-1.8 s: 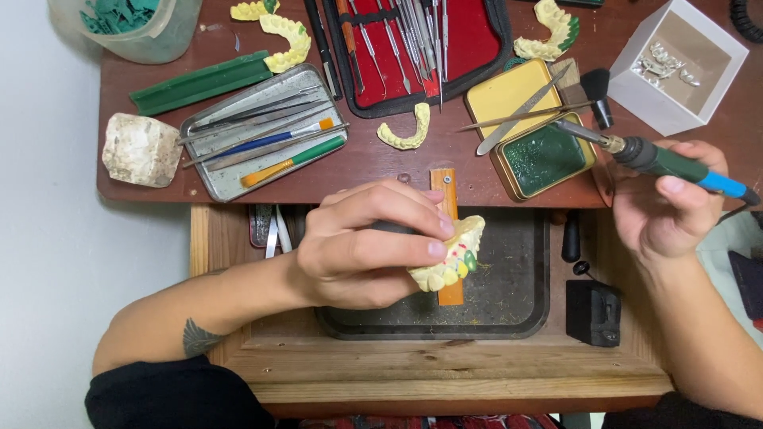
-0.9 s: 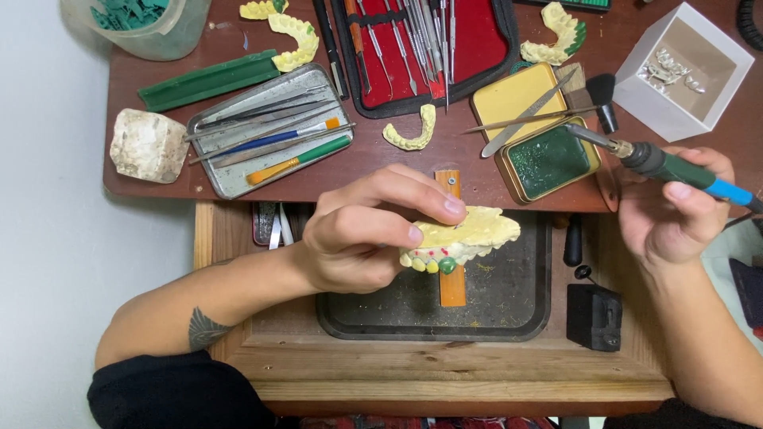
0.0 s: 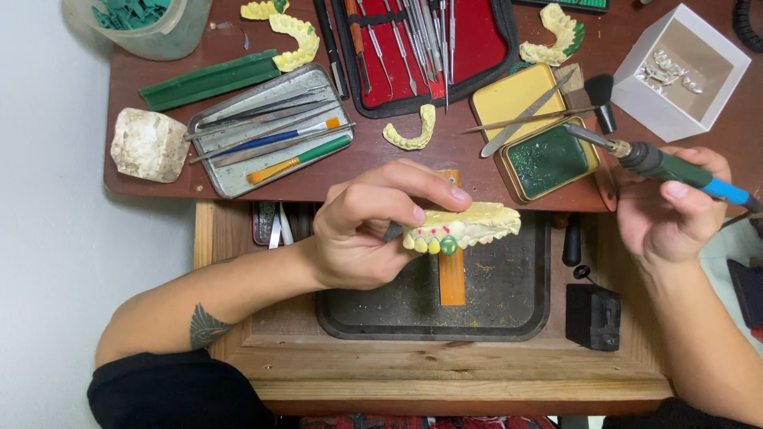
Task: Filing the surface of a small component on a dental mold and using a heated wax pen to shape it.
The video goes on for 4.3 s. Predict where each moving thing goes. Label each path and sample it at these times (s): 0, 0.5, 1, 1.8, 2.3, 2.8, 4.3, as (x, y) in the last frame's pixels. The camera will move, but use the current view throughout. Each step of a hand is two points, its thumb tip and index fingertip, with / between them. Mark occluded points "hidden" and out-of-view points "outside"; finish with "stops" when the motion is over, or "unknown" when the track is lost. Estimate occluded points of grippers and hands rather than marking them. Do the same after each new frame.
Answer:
yellow dental mold with a green wax tooth: (461, 229) (466, 232) (463, 216) (449, 203) (465, 205) (464, 210) (459, 209)
green and blue heated wax pen: (668, 166) (664, 168) (667, 169) (655, 183) (647, 182) (649, 181) (606, 211)
left hand: (445, 248)/(419, 218) (449, 248)/(426, 215) (456, 209)/(488, 156) (465, 230)/(478, 194) (473, 220)/(481, 191) (474, 226)/(479, 200) (473, 222)/(479, 202)
right hand: (669, 188)/(685, 155) (665, 189)/(683, 158) (667, 190)/(685, 159) (660, 198)/(676, 175) (646, 194)/(663, 175) (651, 191)/(667, 174) (602, 230)/(611, 200)

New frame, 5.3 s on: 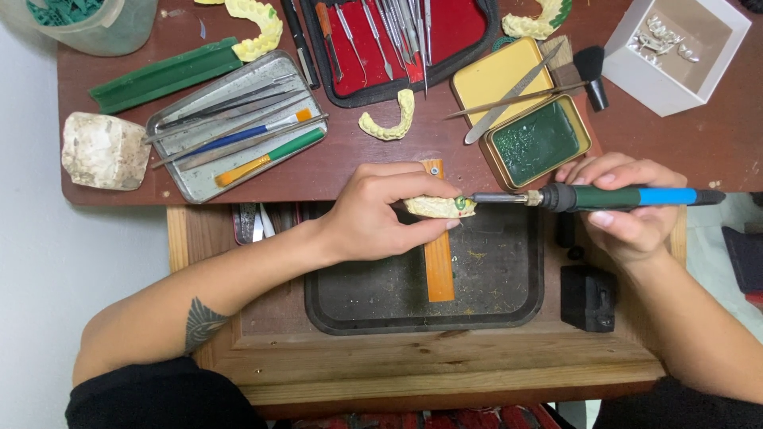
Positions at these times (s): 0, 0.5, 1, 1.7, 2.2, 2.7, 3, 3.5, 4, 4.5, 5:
green and blue heated wax pen: (596, 198) (597, 198) (597, 197) (604, 195) (647, 169) (649, 157) (642, 155) (644, 154) (651, 170) (599, 196) (598, 197)
right hand: (595, 216)/(600, 185) (594, 217)/(601, 186) (593, 217)/(602, 186) (602, 214)/(608, 182) (652, 189)/(663, 158) (652, 173)/(669, 150) (643, 169)/(663, 149) (645, 169)/(663, 149) (656, 187)/(674, 160) (599, 213)/(605, 183) (595, 214)/(601, 185)

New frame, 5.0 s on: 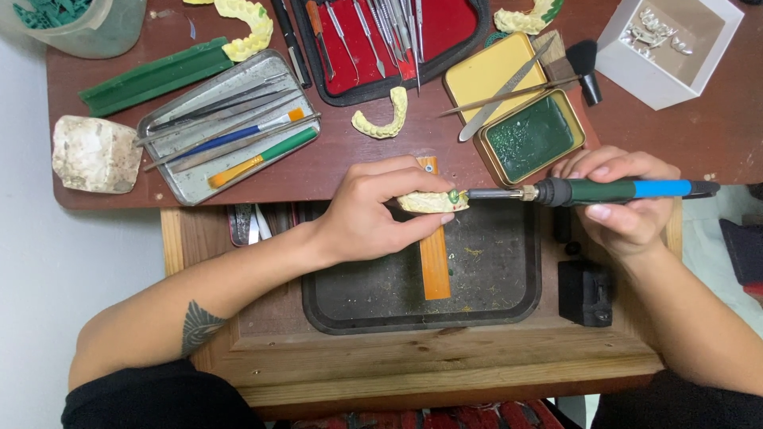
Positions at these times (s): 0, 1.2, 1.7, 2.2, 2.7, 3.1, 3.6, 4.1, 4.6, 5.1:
green and blue heated wax pen: (591, 191) (590, 190) (591, 191) (592, 189) (601, 184) (646, 162) (649, 153) (634, 148) (635, 148) (639, 175)
right hand: (589, 208)/(594, 179) (589, 209)/(595, 178) (587, 209)/(596, 178) (590, 209)/(595, 177) (599, 202)/(605, 172) (654, 180)/(661, 151) (662, 170)/(668, 147) (640, 161)/(655, 141) (641, 160)/(656, 141) (641, 194)/(659, 164)

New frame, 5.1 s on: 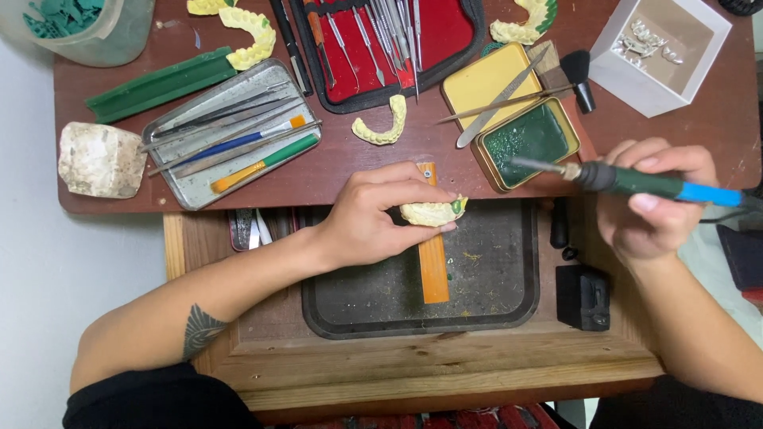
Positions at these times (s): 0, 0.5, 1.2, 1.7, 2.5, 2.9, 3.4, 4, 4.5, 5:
green and blue heated wax pen: (632, 181) (588, 196) (585, 196) (585, 195) (586, 196) (589, 195) (589, 195) (589, 194) (592, 194) (589, 199)
right hand: (635, 200)/(651, 170) (591, 214)/(592, 183) (587, 214)/(589, 184) (586, 213)/(590, 183) (588, 212)/(589, 183) (591, 214)/(594, 183) (589, 214)/(593, 183) (590, 212)/(594, 183) (592, 210)/(597, 180) (592, 217)/(594, 188)

